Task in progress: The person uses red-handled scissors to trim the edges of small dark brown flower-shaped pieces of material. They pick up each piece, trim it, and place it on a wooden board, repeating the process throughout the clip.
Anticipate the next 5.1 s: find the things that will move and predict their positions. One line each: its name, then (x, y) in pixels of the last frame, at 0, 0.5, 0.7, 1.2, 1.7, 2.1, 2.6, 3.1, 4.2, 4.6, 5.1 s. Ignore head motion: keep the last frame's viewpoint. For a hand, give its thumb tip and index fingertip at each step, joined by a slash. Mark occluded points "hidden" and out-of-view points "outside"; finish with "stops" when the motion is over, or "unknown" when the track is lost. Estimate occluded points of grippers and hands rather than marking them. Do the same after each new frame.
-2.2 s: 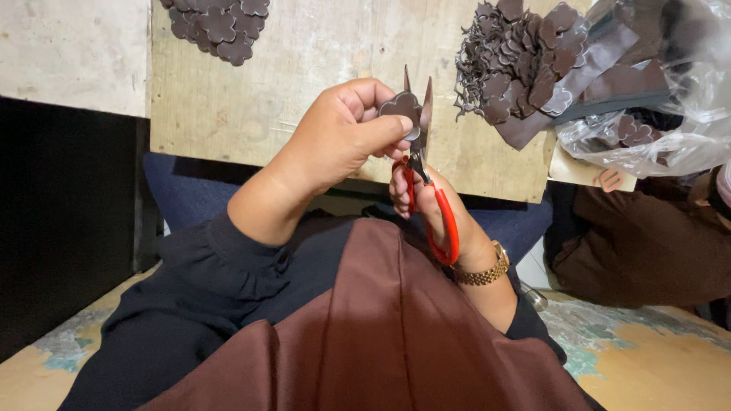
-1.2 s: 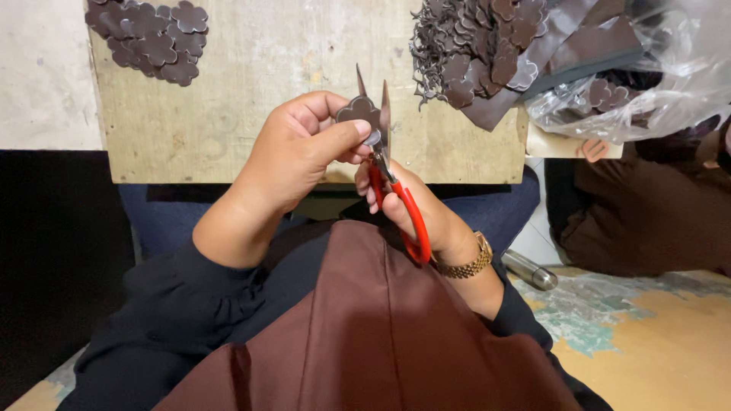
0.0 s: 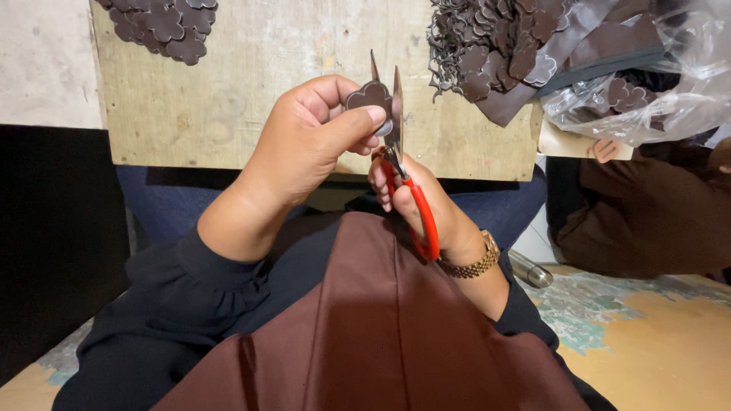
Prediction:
dark brown flower-shaped piece: (370, 107) (373, 111) (373, 110) (378, 108) (370, 109) (379, 101) (375, 100) (382, 115) stops
right hand: (407, 195)/(371, 175) (410, 199)/(362, 164) (412, 193)/(364, 158) (413, 196)/(361, 163) (407, 188)/(369, 153) (414, 192)/(369, 163) (408, 199)/(365, 161) (413, 200)/(362, 169) (417, 212)/(359, 173) (412, 199)/(372, 176) (412, 194)/(365, 180)

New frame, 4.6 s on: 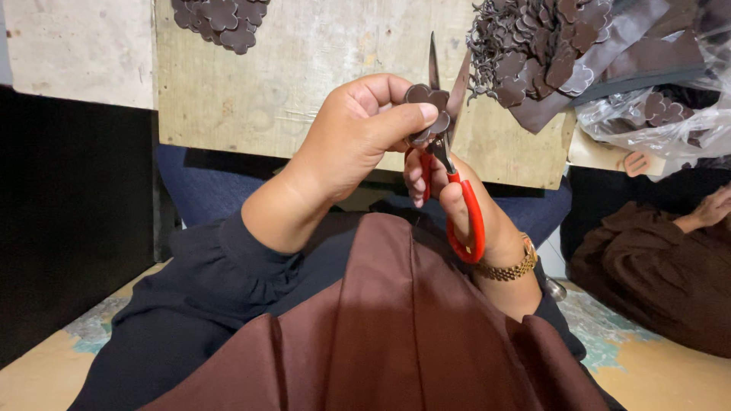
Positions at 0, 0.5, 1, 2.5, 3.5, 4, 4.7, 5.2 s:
red-handled scissors: (441, 150) (437, 148) (441, 141) (435, 141) (427, 143) stops
dark brown flower-shaped piece: (427, 112) (425, 109) (431, 104) (415, 94) (401, 85) (399, 79) stops
left hand: (425, 112)/(423, 113) (424, 103)/(424, 109) (427, 102)/(425, 106) (410, 86)/(407, 94) (404, 79)/(399, 89) (406, 84)/(402, 79) (401, 76)/(399, 75) (399, 86)/(401, 68)
right hand: (455, 190)/(410, 169) (457, 184)/(403, 172) (447, 167)/(415, 172) (440, 167)/(423, 182) (432, 168)/(420, 188) (429, 163)/(420, 182) (427, 160)/(418, 179) (435, 169)/(405, 173)

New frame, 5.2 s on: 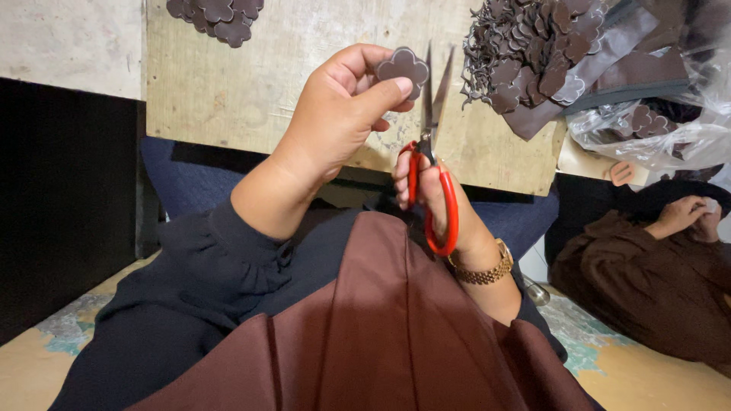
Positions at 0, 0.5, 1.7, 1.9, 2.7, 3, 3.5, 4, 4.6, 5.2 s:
red-handled scissors: (427, 144) (425, 150) (424, 155) (422, 153) (412, 160) (411, 158) (413, 156) (422, 160) stops
dark brown flower-shaped piece: (402, 74) (412, 95) (408, 96) (407, 98) (399, 106) (397, 104) (397, 100) (407, 105) stops
left hand: (399, 87)/(401, 69) (415, 109)/(409, 74) (411, 110)/(397, 57) (408, 111)/(397, 59) (398, 123)/(386, 57) (399, 117)/(380, 48) (399, 114)/(381, 50) (406, 117)/(393, 58) stops
right hand: (433, 172)/(401, 175) (433, 187)/(396, 169) (435, 184)/(407, 191) (432, 183)/(408, 193) (428, 203)/(385, 173) (429, 200)/(389, 184) (424, 188)/(397, 192) (439, 205)/(389, 173) (432, 210)/(394, 178) (437, 205)/(399, 190)

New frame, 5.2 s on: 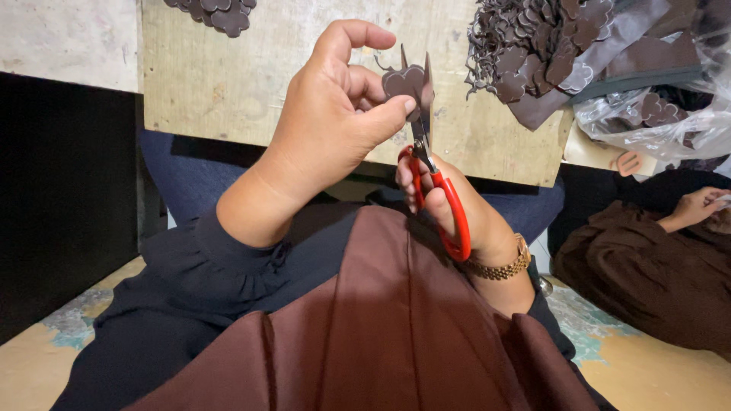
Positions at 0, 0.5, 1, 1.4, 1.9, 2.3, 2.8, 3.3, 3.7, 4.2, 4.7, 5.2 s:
red-handled scissors: (421, 147) (424, 146) (415, 148) (406, 143) (414, 141) (418, 147) (411, 145) (411, 144) (410, 145) (415, 148) stops
dark brown flower-shaped piece: (404, 90) (407, 88) (401, 91) (387, 85) (398, 80) (403, 84) (394, 81) (393, 84) (390, 89) (396, 95) (402, 101) (404, 101)
left hand: (406, 104)/(386, 43) (408, 103)/(389, 39) (404, 107)/(383, 39) (390, 101)/(365, 33) (398, 102)/(377, 36) (402, 106)/(382, 45) (392, 100)/(374, 41) (391, 104)/(375, 42) (393, 99)/(376, 39) (398, 102)/(379, 60) (400, 109)/(385, 74) (406, 106)/(393, 78)
right hand: (440, 198)/(401, 182) (443, 189)/(408, 185) (429, 202)/(388, 172) (420, 193)/(385, 178) (430, 192)/(386, 154) (434, 198)/(387, 161) (431, 190)/(397, 183) (428, 187)/(395, 181) (429, 187)/(391, 179) (436, 195)/(386, 169) (438, 199)/(387, 145) (445, 194)/(387, 149)

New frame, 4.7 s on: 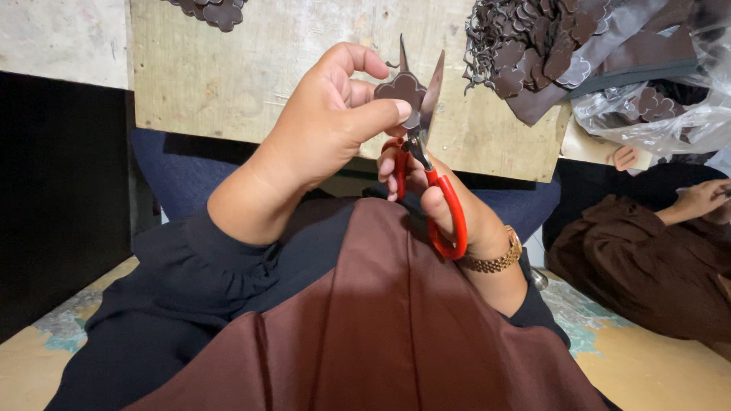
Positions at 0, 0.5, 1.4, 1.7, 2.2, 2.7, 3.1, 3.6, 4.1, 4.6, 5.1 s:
left hand: (400, 107)/(384, 71) (406, 104)/(392, 76) (400, 111)/(395, 97) (402, 107)/(397, 93) (401, 102)/(395, 97) (400, 112)/(391, 99) (401, 109)/(392, 99) (402, 118)/(390, 96) (399, 111)/(393, 96) (399, 109)/(387, 90) (402, 113)/(393, 100)
right hand: (438, 197)/(386, 143) (445, 192)/(386, 147) (449, 199)/(391, 143) (440, 203)/(389, 147) (444, 199)/(393, 149) (444, 207)/(389, 157) (441, 212)/(390, 156) (434, 205)/(387, 160) (442, 204)/(390, 165) (433, 201)/(386, 170) (443, 198)/(389, 151)

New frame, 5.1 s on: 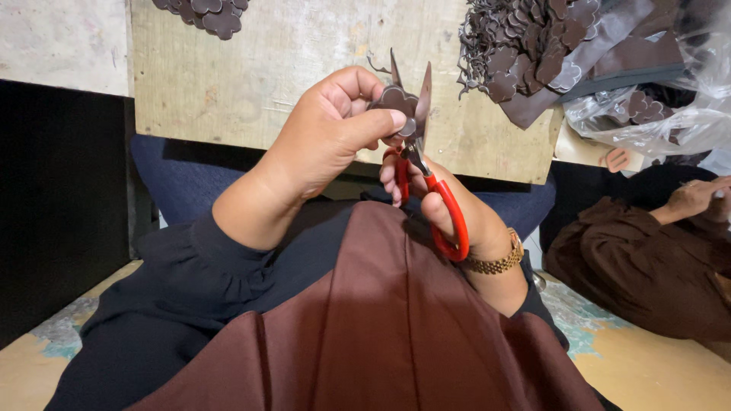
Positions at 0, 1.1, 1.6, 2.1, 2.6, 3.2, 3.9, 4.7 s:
red-handled scissors: (413, 154) (412, 151) (413, 149) (414, 145) (410, 141) (407, 137) stops
dark brown flower-shaped piece: (395, 114) (393, 115) (403, 116) (400, 110) (393, 106) (385, 97) stops
left hand: (396, 119)/(388, 107) (391, 111)/(389, 104) (399, 108)/(396, 98) (401, 105)/(396, 95) (392, 100)/(391, 92) (383, 88)/(384, 87) (379, 81)/(373, 82) (384, 87)/(378, 90)
right hand: (437, 201)/(385, 156) (433, 189)/(386, 174) (432, 177)/(391, 179) (425, 169)/(397, 179) (421, 167)/(398, 181) (415, 159)/(399, 174) (415, 163)/(388, 168) (410, 167)/(383, 164)

